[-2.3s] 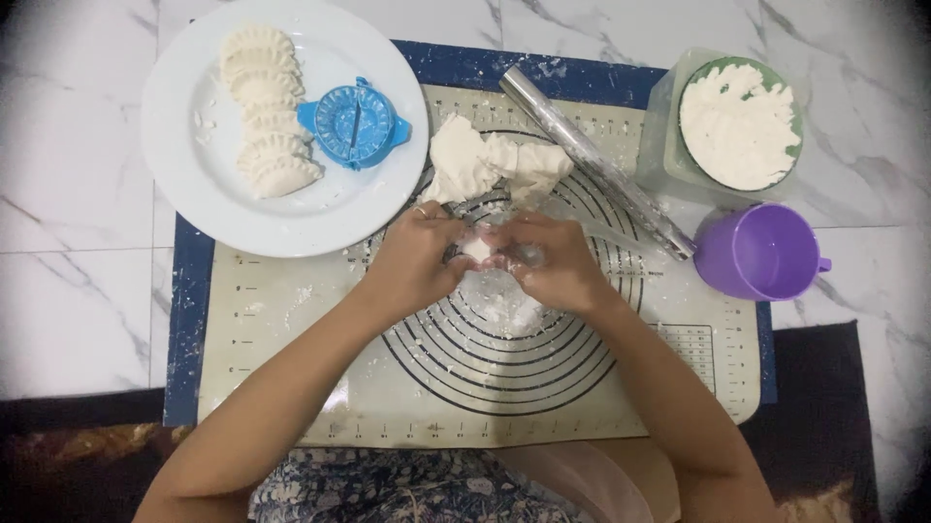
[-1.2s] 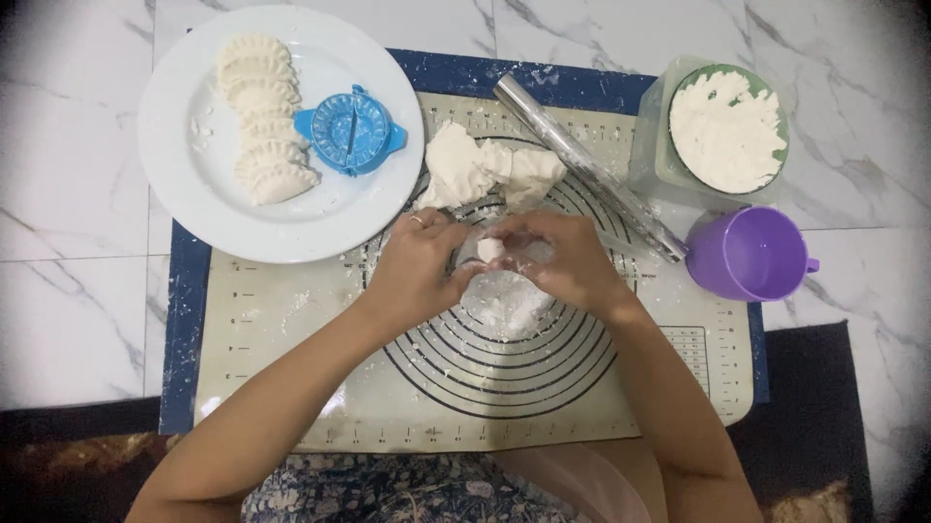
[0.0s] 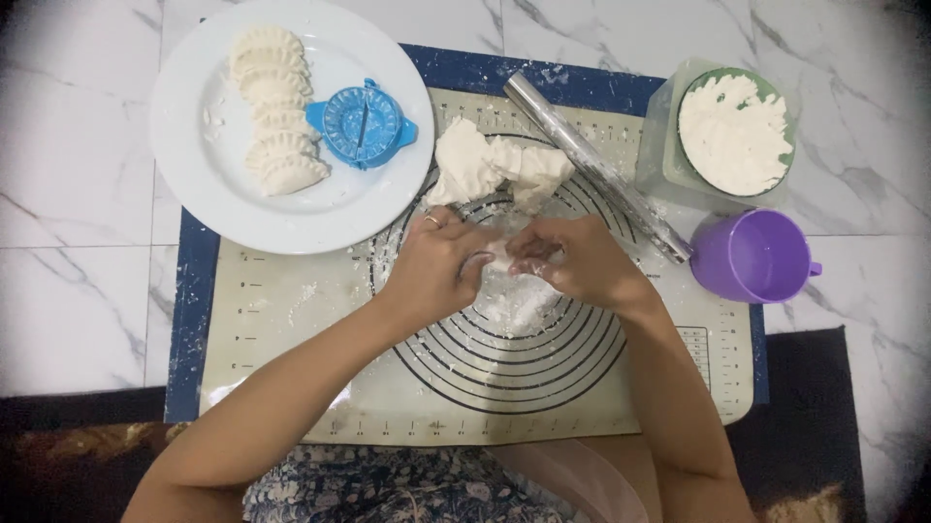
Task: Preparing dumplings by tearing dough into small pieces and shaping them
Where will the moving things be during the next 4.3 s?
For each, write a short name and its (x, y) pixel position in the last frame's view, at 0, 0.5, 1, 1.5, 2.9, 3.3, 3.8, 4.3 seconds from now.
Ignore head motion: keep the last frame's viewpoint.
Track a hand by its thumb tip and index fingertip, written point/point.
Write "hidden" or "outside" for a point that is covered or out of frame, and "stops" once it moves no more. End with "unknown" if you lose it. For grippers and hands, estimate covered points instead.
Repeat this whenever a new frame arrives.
left hand: (488, 256)/(498, 250) (490, 281)/(489, 232) (493, 275)/(488, 231) (484, 275)/(491, 221) (490, 274)/(488, 255) (497, 281)/(491, 249) (498, 290)/(501, 250) (498, 290)/(504, 232)
right hand: (524, 266)/(513, 256) (510, 265)/(503, 257) (512, 254)/(498, 254) (512, 259)/(505, 246) (566, 209)/(552, 175) (543, 217)/(521, 197) (599, 177)/(613, 146) (605, 179)/(616, 153)

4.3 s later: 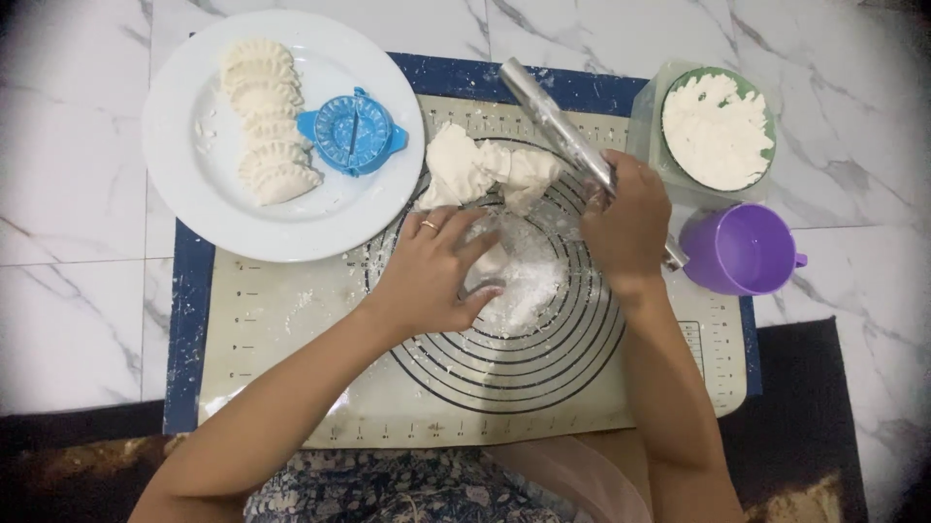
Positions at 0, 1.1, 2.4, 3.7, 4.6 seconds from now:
small piece of white dough: (490, 263) (496, 290) stops
metal rolling pin: (594, 164) (514, 196) (497, 277) (496, 278) (498, 285)
left hand: (493, 292)/(497, 235) (480, 245)/(458, 206) (489, 251)/(453, 176) (498, 256)/(448, 172) (501, 273)/(451, 188)
right hand: (593, 182)/(602, 156) (532, 219)/(538, 189) (518, 246)/(551, 186) (516, 246)/(560, 186) (517, 263)/(561, 205)

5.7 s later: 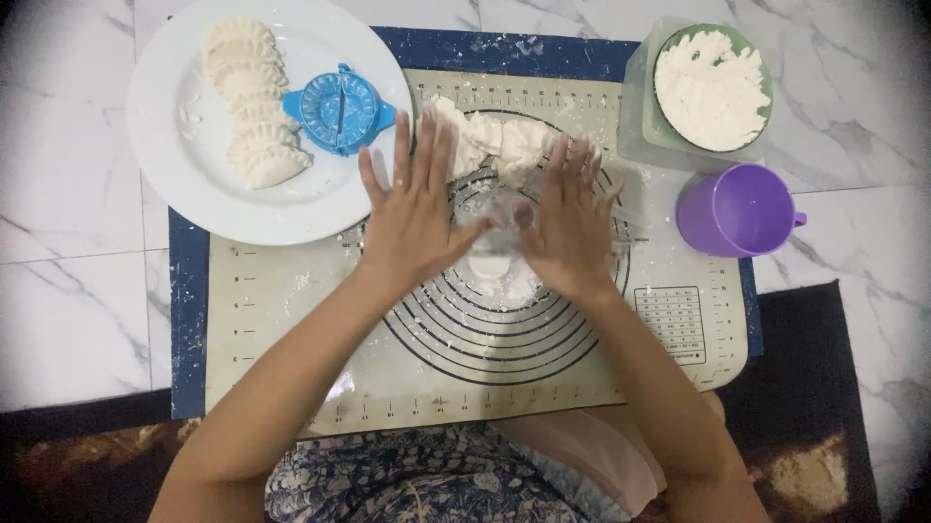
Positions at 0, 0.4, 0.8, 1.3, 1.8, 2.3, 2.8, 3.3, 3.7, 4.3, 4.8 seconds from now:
metal rolling pin: (495, 241) (496, 258) (492, 252) (491, 243) (492, 261) (490, 247) (489, 248) (490, 256) (489, 233) (488, 234) (493, 261)
left hand: (497, 216)/(442, 127) (489, 234)/(446, 155) (493, 233)/(448, 144) (493, 221)/(443, 135) (495, 260)/(443, 174) (495, 213)/(442, 125) (491, 228)/(447, 140) (494, 253)/(445, 165) (497, 207)/(446, 119) (497, 211)/(445, 122) (498, 266)/(445, 167)
right hand: (514, 200)/(562, 140) (507, 228)/(554, 163) (508, 217)/(548, 154) (508, 209)/(550, 138) (513, 246)/(546, 179) (509, 196)/(550, 138) (511, 212)/(552, 154) (512, 245)/(545, 171) (509, 199)/(548, 135) (502, 201)/(545, 134) (505, 275)/(538, 206)

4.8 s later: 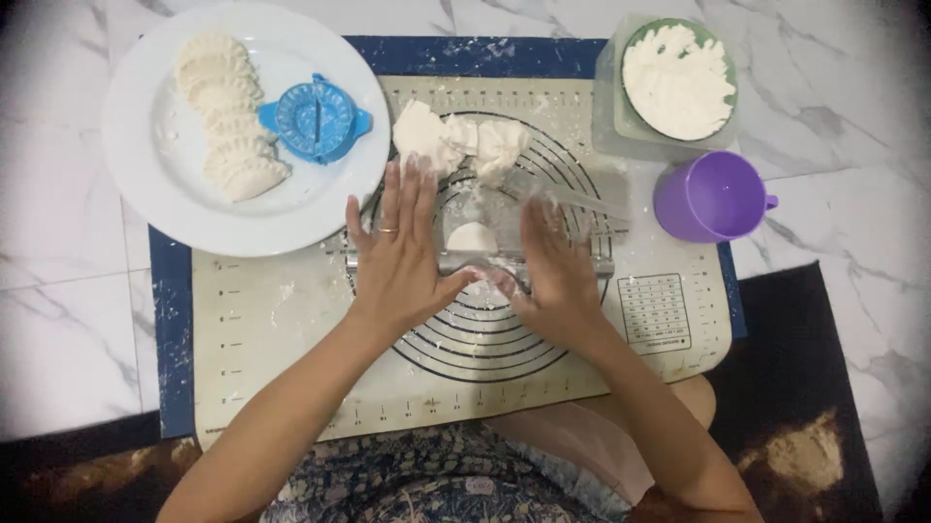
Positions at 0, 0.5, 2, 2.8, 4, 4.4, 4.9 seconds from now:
metal rolling pin: (480, 266) (521, 206) (576, 142) (576, 142) (572, 150) (527, 165) (456, 265)
left hand: (486, 271)/(428, 174) (470, 251)/(424, 182) (488, 252)/(472, 206) (490, 259)/(476, 215) (461, 243)/(449, 233) (424, 202)/(398, 172) (435, 205)/(372, 149)
right hand: (494, 279)/(523, 210) (574, 235)/(571, 186) (580, 232)/(570, 219) (532, 252)/(526, 244) (610, 207)/(615, 168) (595, 217)/(590, 189) (517, 259)/(511, 242)

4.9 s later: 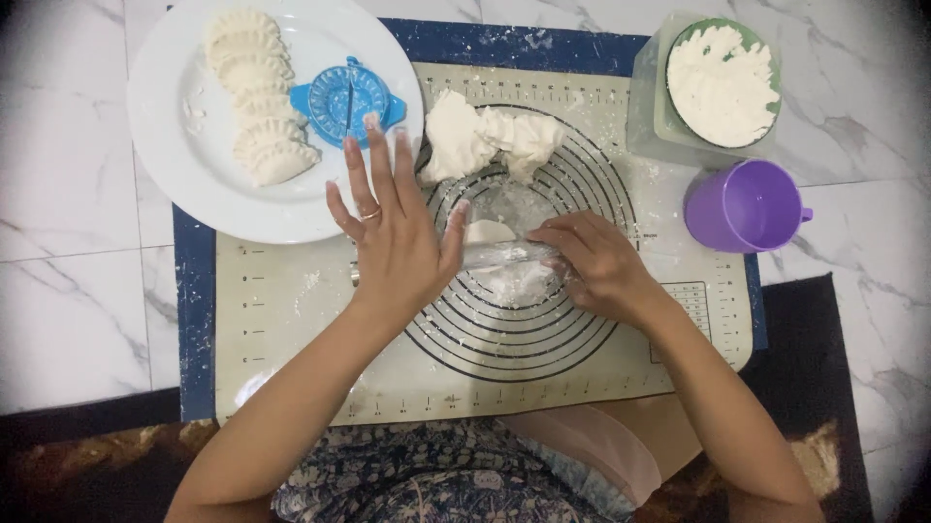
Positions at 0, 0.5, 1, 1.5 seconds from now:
metal rolling pin: (484, 259) (490, 232) (488, 249) (489, 265)
left hand: (464, 196)/(405, 135) (462, 165)/(386, 102) (470, 200)/(398, 130) (475, 235)/(399, 164)
right hand: (544, 255)/(538, 237) (530, 185)/(566, 113) (525, 221)/(563, 152) (527, 246)/(559, 174)

